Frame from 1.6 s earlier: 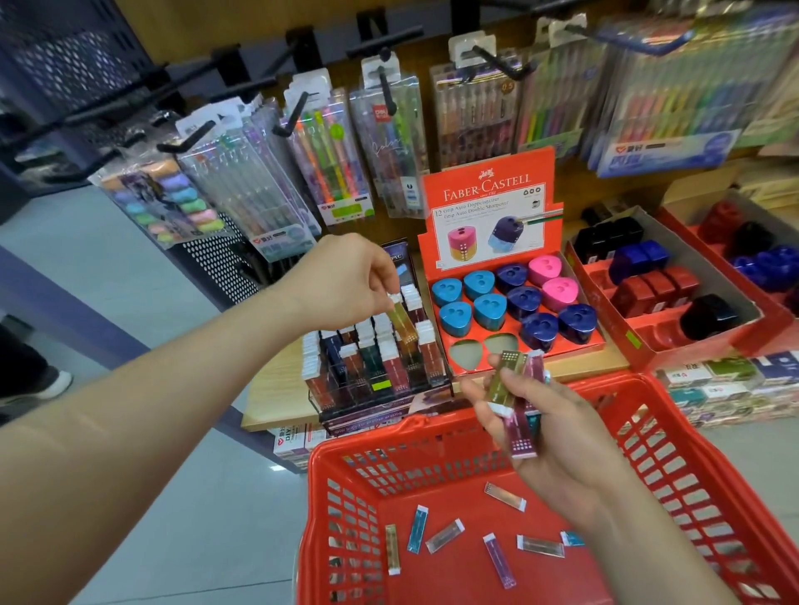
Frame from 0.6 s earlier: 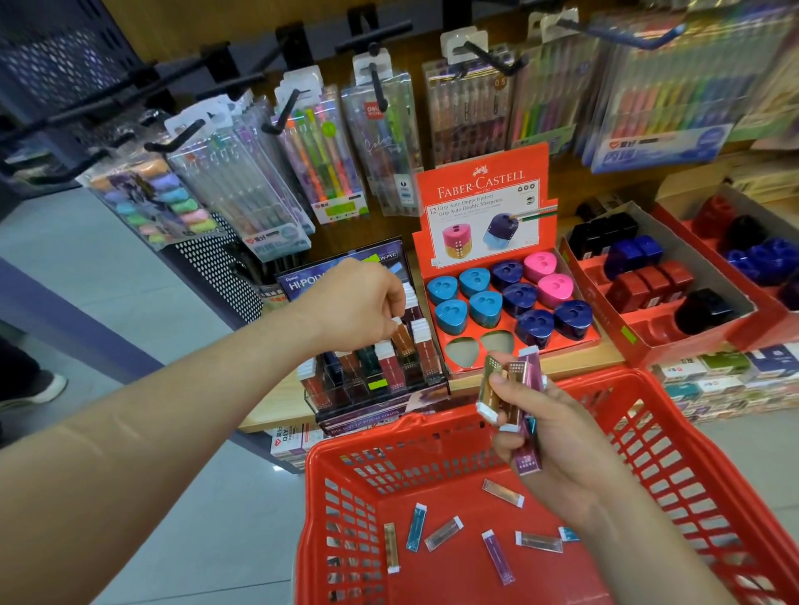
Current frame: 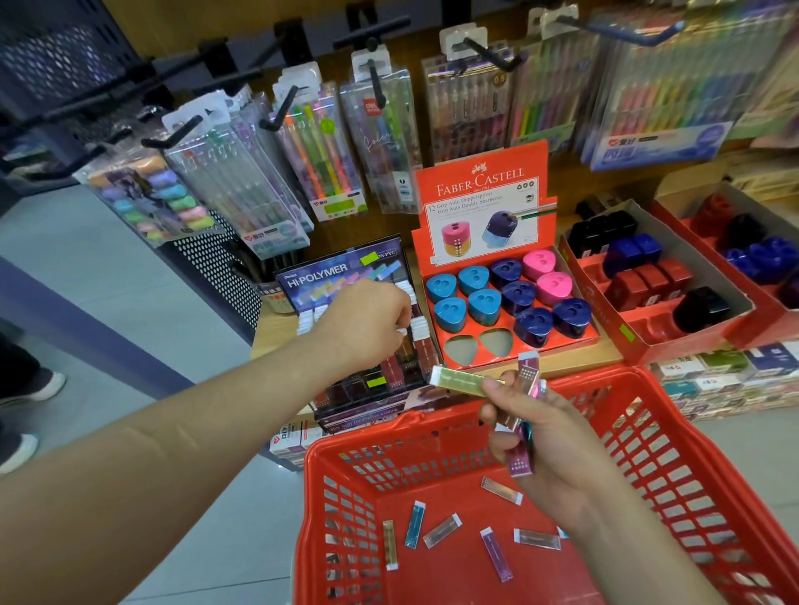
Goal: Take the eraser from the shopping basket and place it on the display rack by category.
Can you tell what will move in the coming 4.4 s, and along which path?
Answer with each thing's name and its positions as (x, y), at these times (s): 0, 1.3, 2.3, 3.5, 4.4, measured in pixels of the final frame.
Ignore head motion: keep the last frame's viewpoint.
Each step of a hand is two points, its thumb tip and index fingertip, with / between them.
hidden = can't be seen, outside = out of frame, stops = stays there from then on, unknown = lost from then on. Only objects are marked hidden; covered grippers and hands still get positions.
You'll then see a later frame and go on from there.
olive-gold lead refill case: (462, 382) (399, 335) hidden hidden hidden
brown lead refill case: (521, 387) (499, 369) (495, 372) (382, 390) (310, 340)
pink lead refill case: (531, 367) (527, 371) (528, 365) (450, 384) (459, 405)
magenta lead refill case: (518, 458) (523, 433) (535, 450) (458, 483) (475, 485)
teal lead refill case: (529, 432) (538, 410) (539, 422) hidden (474, 447)
left hand: (395, 326)/(404, 322) (401, 313)/(396, 312) (413, 326)/(401, 328) (365, 383)/(396, 363) (301, 320)/(302, 315)
right hand: (480, 386)/(493, 381) (493, 377)/(476, 364) (487, 380)/(487, 378) (392, 406)/(423, 395) (444, 381)/(412, 392)

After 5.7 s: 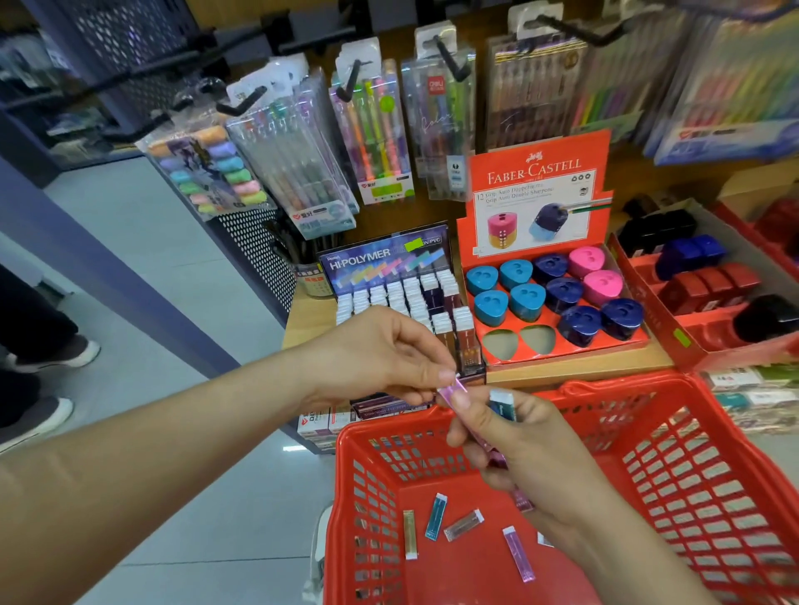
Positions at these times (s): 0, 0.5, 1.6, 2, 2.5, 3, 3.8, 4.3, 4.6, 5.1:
pink lead refill case: (459, 402) (450, 279) hidden hidden hidden hidden hidden hidden hidden hidden
magenta lead refill case: (521, 496) (535, 412) (534, 358) (527, 350) (511, 290) (449, 293) hidden hidden hidden hidden
teal lead refill case: (502, 408) (556, 383) (588, 373) (582, 378) (576, 375) (583, 374) (541, 345) (422, 261) (381, 304) (405, 346)
left hand: (445, 377)/(447, 374) (446, 253)/(442, 257) (465, 277)/(462, 274) (460, 294)/(458, 282) (486, 277)/(489, 273) (450, 276)/(447, 273) (473, 273)/(468, 286) (399, 245)/(411, 231) (373, 287)/(377, 278) (411, 322)/(411, 313)
right hand: (449, 394)/(447, 425) (527, 406)/(504, 347) (542, 367)/(527, 364) (539, 369)/(523, 367) (542, 350)/(527, 340) (562, 350)/(539, 349) (552, 353)/(537, 350) (509, 350)/(493, 348) (499, 369)/(489, 353) (483, 380)/(474, 347)

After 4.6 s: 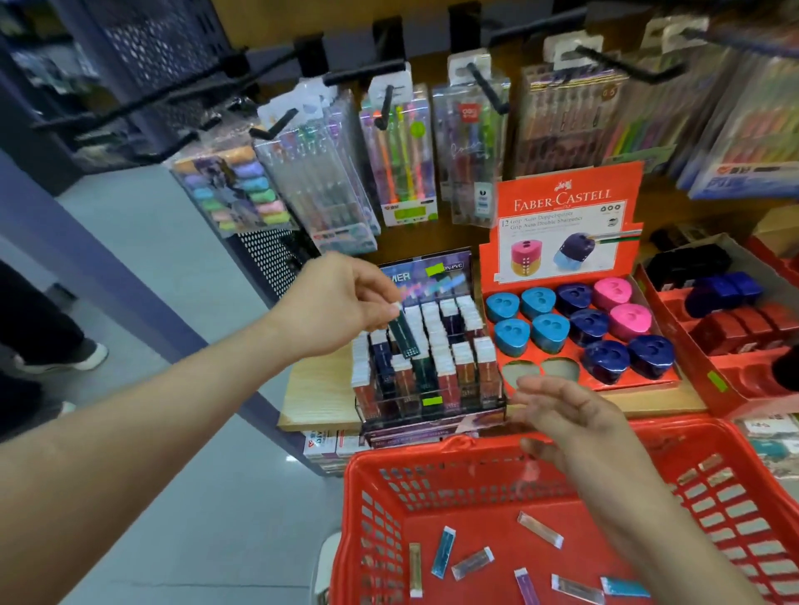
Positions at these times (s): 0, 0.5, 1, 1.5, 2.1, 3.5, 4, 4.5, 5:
teal lead refill case: (402, 332) (424, 376) hidden hidden hidden hidden hidden hidden hidden
orange-brown lead refill case: (541, 530) (541, 530) (541, 530) (541, 530) (541, 530) hidden (528, 585) (551, 528) (505, 494)
purple-pink lead refill case: (527, 588) (527, 588) (527, 588) (527, 588) (527, 588) outside (587, 572) (592, 536) (568, 466)
teal lead refill case: (625, 588) (625, 588) (625, 588) (625, 588) outside hidden hidden hidden hidden
brown lead refill case: (472, 563) (472, 563) (472, 563) (472, 563) (478, 558) outside hidden hidden hidden
left hand: (394, 313)/(399, 305) (431, 351)/(431, 341) (462, 373)/(447, 378) outside/(470, 541) (482, 557)/(480, 555) (549, 578)/(565, 560) (513, 587)/(530, 546) (560, 549)/(549, 546) (505, 427)/(490, 436)
right hand: (523, 407)/(513, 390) (504, 416)/(496, 381) (576, 467)/(564, 458) outside/(623, 568) outside/(570, 603) (541, 557)/(526, 562) (561, 573)/(554, 555) (550, 530)/(567, 534) (494, 482)/(521, 472)

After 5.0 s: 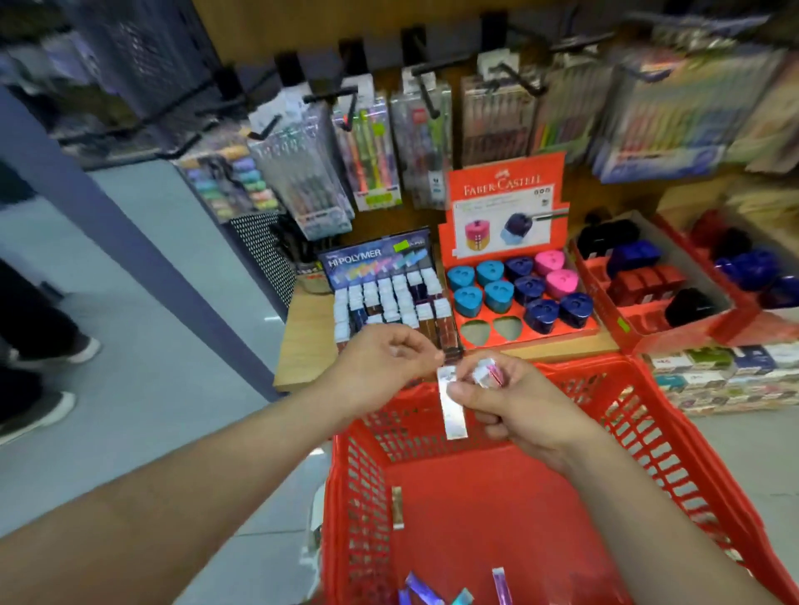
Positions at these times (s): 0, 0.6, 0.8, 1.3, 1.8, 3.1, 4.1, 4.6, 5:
orange-brown lead refill case: (451, 402) (432, 369) (422, 315) (422, 308) (429, 334) hidden hidden hidden hidden
purple-pink lead refill case: (492, 373) (484, 345) hidden hidden hidden hidden hidden hidden hidden
teal lead refill case: hidden hidden hidden (529, 386) (525, 380) (467, 385) (422, 357) (376, 310) (391, 325)
teal lead refill case: hidden hidden hidden hidden hidden hidden (463, 365) (470, 361) (478, 359)
brown lead refill case: hidden hidden (513, 371) (511, 358) (502, 356) (475, 344) (478, 363) (491, 372) (498, 369)
left hand: (448, 351)/(439, 360) (421, 341)/(419, 341) (415, 291)/(412, 294) (421, 281)/(420, 284) (434, 311)/(429, 309) (454, 323)/(450, 333) (403, 321)/(413, 335) (361, 290)/(363, 293) (390, 295)/(386, 298)
right hand: (441, 391)/(460, 381) (436, 352)/(444, 349) (500, 346)/(495, 327) (507, 348)/(488, 347) (498, 351)/(493, 347) (454, 346)/(442, 355) (429, 374)/(422, 371) (446, 374)/(444, 358) (450, 371)/(453, 363)

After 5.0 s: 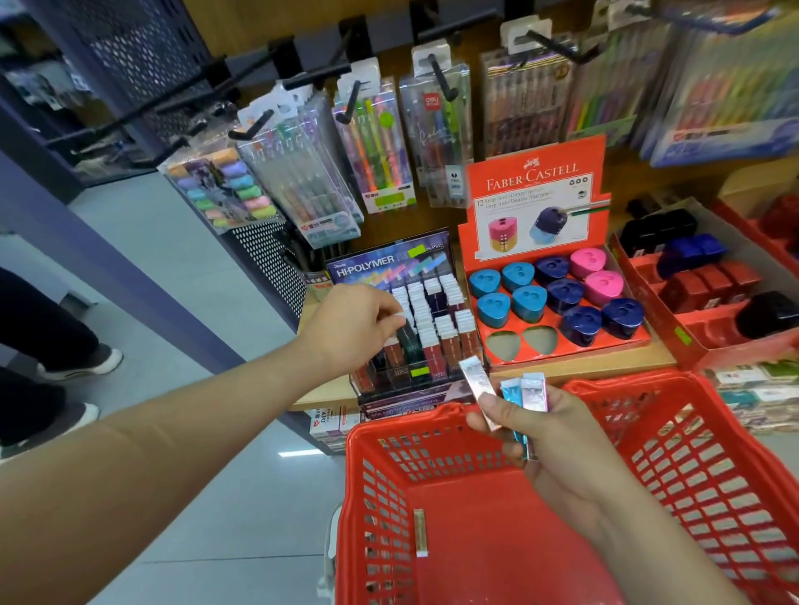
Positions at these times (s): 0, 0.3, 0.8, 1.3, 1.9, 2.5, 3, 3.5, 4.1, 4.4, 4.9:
teal lead refill case: (514, 407) (521, 421) (520, 408) (500, 420) (514, 447) (507, 445) (512, 447) (523, 448) (511, 443) (503, 438) (483, 401)
brown lead refill case: (534, 399) (538, 395) hidden hidden (491, 400) (482, 400) (480, 399) (485, 398) (463, 394) (431, 372) (378, 340)
brown lead refill case: (481, 392) (487, 383) (479, 375) (408, 325) (370, 343) (372, 351) (383, 345) (394, 358) hidden hidden hidden
left hand: (404, 309)/(401, 311) (402, 315)/(387, 327) (419, 329)/(415, 320) (391, 310)/(398, 309) (364, 325)/(368, 311) (372, 336)/(374, 326) (381, 325)/(381, 315) (397, 346)/(394, 329) (432, 339)/(433, 342) (416, 356)/(422, 344) (372, 331)/(374, 322)
right hand: (477, 401)/(480, 392) (482, 389)/(480, 387) (479, 405)/(482, 393) (467, 391)/(447, 378) (477, 396)/(456, 387) (471, 403)/(457, 401) (473, 406)/(466, 408) (476, 407)/(466, 394) (463, 412)/(461, 398) (465, 402)/(453, 379) (478, 398)/(459, 401)

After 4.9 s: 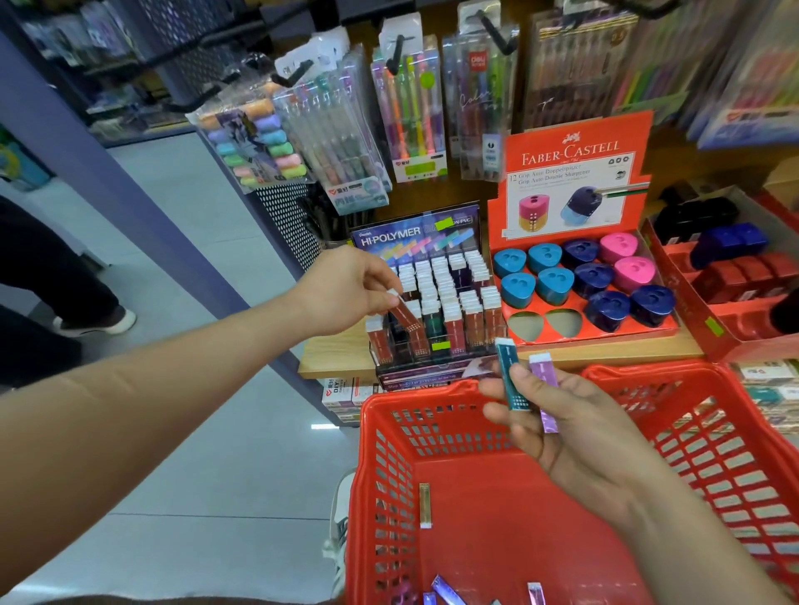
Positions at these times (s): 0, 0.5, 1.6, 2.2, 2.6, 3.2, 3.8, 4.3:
purple-pink lead refill case: (546, 393) (542, 391) (566, 380) (546, 385) (528, 372) (509, 361) (462, 351) (377, 292)
teal lead refill case: (512, 374) (504, 373) (431, 272) (424, 308) (433, 317) (437, 330) hidden hidden
brown lead refill case: (402, 311) (416, 333) hidden hidden hidden hidden hidden hidden
left hand: (396, 300)/(399, 292) (421, 319)/(417, 306) (415, 249)/(416, 252) (423, 278)/(420, 279) (437, 296)/(433, 292) (444, 306)/(431, 300) (442, 326)/(449, 317) (367, 271)/(372, 267)
right hand: (506, 371)/(486, 373) (503, 378)/(492, 376) (540, 350)/(511, 345) (532, 357)/(500, 361) (517, 376)/(502, 366) (515, 367)/(510, 369) (485, 368)/(487, 375) (503, 379)/(495, 354)

